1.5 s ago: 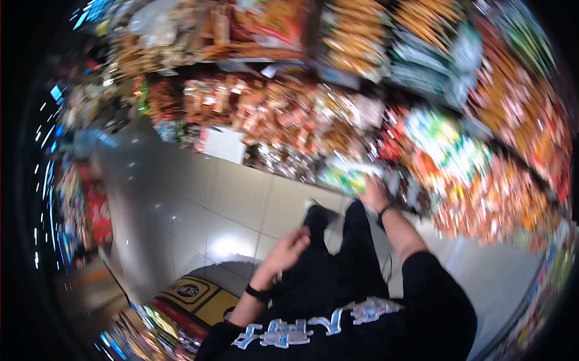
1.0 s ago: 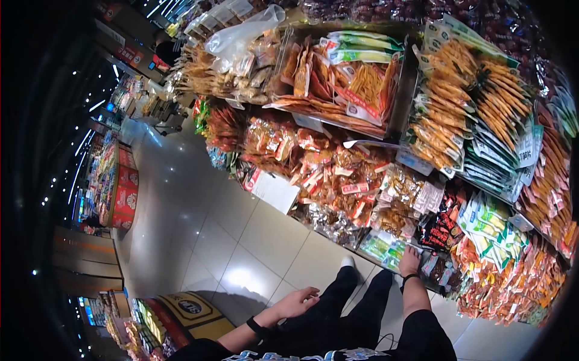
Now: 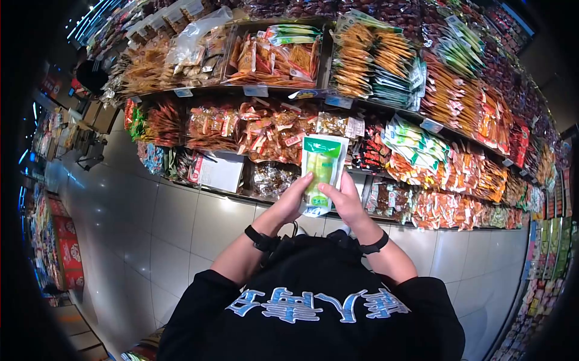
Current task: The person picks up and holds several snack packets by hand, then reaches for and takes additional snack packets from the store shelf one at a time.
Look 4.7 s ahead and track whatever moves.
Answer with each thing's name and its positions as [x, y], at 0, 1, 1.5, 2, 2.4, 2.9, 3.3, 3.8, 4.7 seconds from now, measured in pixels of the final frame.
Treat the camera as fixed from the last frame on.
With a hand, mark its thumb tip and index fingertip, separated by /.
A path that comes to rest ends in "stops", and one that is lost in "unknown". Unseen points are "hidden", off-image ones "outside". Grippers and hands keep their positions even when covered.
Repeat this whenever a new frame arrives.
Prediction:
bunch of green and white snack packets: [321, 173] [414, 178] [437, 190] [444, 187] [448, 190] [450, 188] [449, 190] [465, 184] [414, 188]
left hand: [310, 175]/[323, 176] [416, 187]/[406, 167] [435, 204]/[426, 178] [444, 211]/[435, 176] [443, 201]/[437, 177] [444, 198]/[437, 177] [445, 198]/[439, 180] [439, 204]/[433, 177] [418, 206]/[411, 182]
right hand: [319, 186]/[321, 166] [450, 176]/[449, 169] [454, 190]/[461, 160] [458, 192]/[451, 180] [465, 193]/[458, 184] [471, 187]/[464, 179] [466, 191]/[459, 181] [483, 183]/[478, 164] [423, 188]/[419, 172]

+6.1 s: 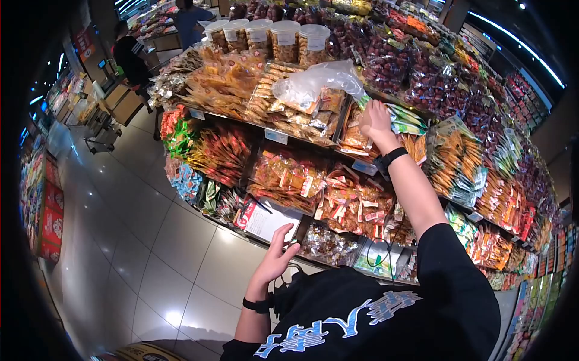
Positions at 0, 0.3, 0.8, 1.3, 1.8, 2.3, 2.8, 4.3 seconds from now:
bunch of green and white snack packets: [365, 103] [372, 117] stops
left hand: [299, 246]/[293, 226] [314, 244]/[317, 226] [346, 249]/[350, 240] [358, 269]/[355, 262] [364, 286]/[359, 279] unknown
right hand: [363, 118]/[370, 103] [405, 139]/[414, 123] [399, 259]/[399, 256] [368, 267]/[370, 257] [365, 261]/[363, 256] [366, 264]/[366, 255] [370, 258]/[368, 255] [384, 250]/[391, 237]

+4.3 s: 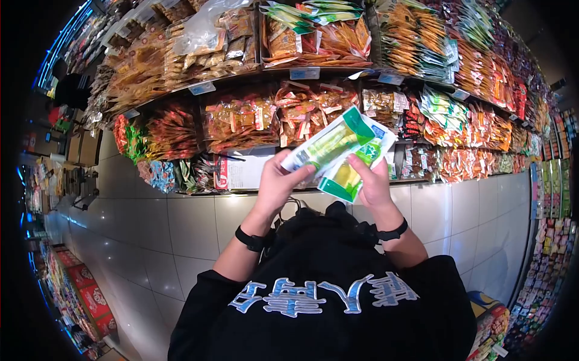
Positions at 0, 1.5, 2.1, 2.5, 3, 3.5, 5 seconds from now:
yellow bamboo shoot snack packet: [357, 164] [443, 208] [399, 203] [378, 190] [386, 181] [379, 166] [359, 211]
yellow bamboo shoot snack packet: hidden [458, 217] [402, 195] [380, 161] hidden hidden [367, 204]
left hand: [312, 167]/[309, 160] [439, 215]/[438, 204] [393, 179]/[396, 173] [341, 134]/[380, 152] [312, 122]/[351, 131] [331, 123]/[363, 134] [370, 195]/[367, 189]
right hand: [351, 157]/[354, 138] [471, 222]/[469, 209] [423, 205]/[417, 194] [394, 185]/[382, 170] [409, 161]/[392, 148] [398, 148]/[395, 139] [395, 200]/[389, 189]

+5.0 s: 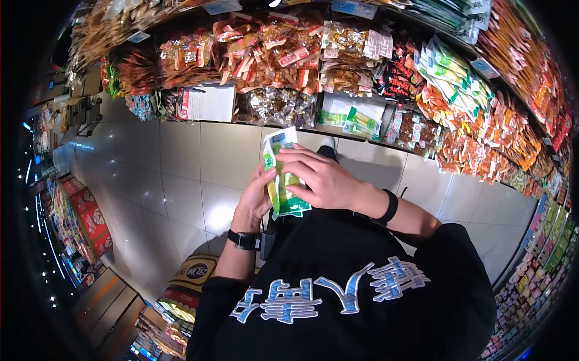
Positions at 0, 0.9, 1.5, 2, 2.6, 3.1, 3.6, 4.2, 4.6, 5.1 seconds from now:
yellow bamboo shoot snack packet: [287, 173] [259, 202] [259, 206] [262, 203] [265, 201] [264, 203] [263, 203] [265, 199] [295, 149] [351, 116]
yellow bamboo shoot snack packet: [271, 176] hidden hidden hidden hidden hidden hidden hidden [314, 147] [353, 121]
stack of green and white snack packets: [362, 121] [360, 118] [357, 118] [358, 120] [358, 120] [357, 123] [355, 123] [356, 115] [373, 145] [393, 210]
left hand: [274, 166]/[282, 155] [250, 199]/[263, 179] [250, 202]/[261, 185] [255, 198]/[265, 183] [258, 194]/[268, 178] [259, 195]/[269, 181] [256, 196]/[266, 180] [257, 197]/[265, 178] [313, 145]/[313, 130] [353, 119]/[345, 104]
right hand: [292, 188]/[284, 171] [339, 120]/[338, 112] [337, 117]/[337, 113] [337, 118]/[337, 117] [359, 129]/[363, 114] [358, 131]/[361, 113] [363, 127]/[359, 113] [358, 126]/[363, 111] [368, 157]/[378, 142] [380, 211]/[393, 208]

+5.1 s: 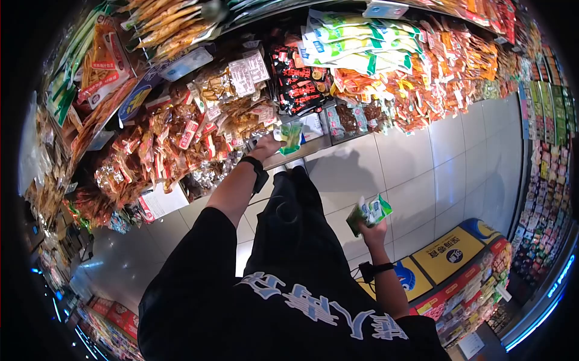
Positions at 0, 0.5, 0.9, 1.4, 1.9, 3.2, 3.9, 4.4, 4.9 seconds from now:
yellow bamboo shoot snack packet: [293, 141] [301, 131] stops
stack of green and white snack packets: [371, 213] [336, 214] [296, 264] [409, 303] [447, 307] outside outside [453, 329] [461, 309]
green and white snack packet: hidden hidden hidden [393, 288] [410, 325] outside outside [426, 329] [424, 338]
left hand: [287, 144]/[273, 133] [316, 208]/[331, 188] [259, 260]/[305, 230] [400, 304]/[392, 279] [424, 323]/[415, 311] outside outside [424, 337]/[425, 324] [425, 340]/[423, 333]
right hand: [359, 221]/[372, 209] [337, 226]/[337, 192] [300, 287]/[301, 236] [405, 318]/[415, 297] [455, 307]/[458, 297] outside outside [453, 332]/[458, 324] [464, 312]/[468, 301]

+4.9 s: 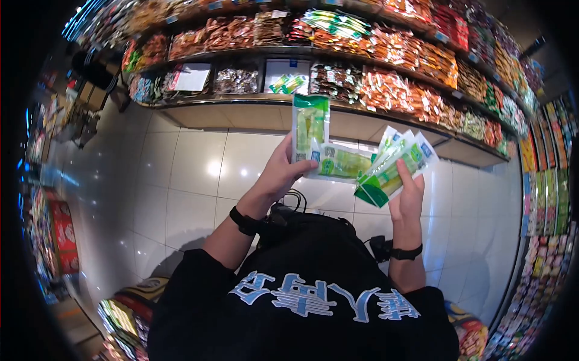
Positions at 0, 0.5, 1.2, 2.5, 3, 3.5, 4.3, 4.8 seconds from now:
stack of green and white snack packets: [395, 167] [389, 175] [366, 171] [370, 151] [297, 96] [265, 70] [273, 46] [249, 77]
green and white snack packet: [310, 128] [294, 101] [314, 114] [294, 107] [236, 69] [225, 62] [257, 48] [238, 76]
left hand: [316, 164]/[313, 131] [319, 140]/[302, 107] [330, 154]/[314, 119] [279, 134]/[287, 111] [227, 89]/[236, 71] [216, 80]/[221, 62] [264, 47]/[271, 53] [250, 76]/[251, 78]
right hand: [400, 162]/[402, 148] [397, 173]/[397, 152] [361, 178]/[357, 150] [385, 156]/[375, 136] [303, 93]/[305, 85] [270, 63]/[272, 61] [269, 43]/[266, 46] [258, 65]/[252, 71]

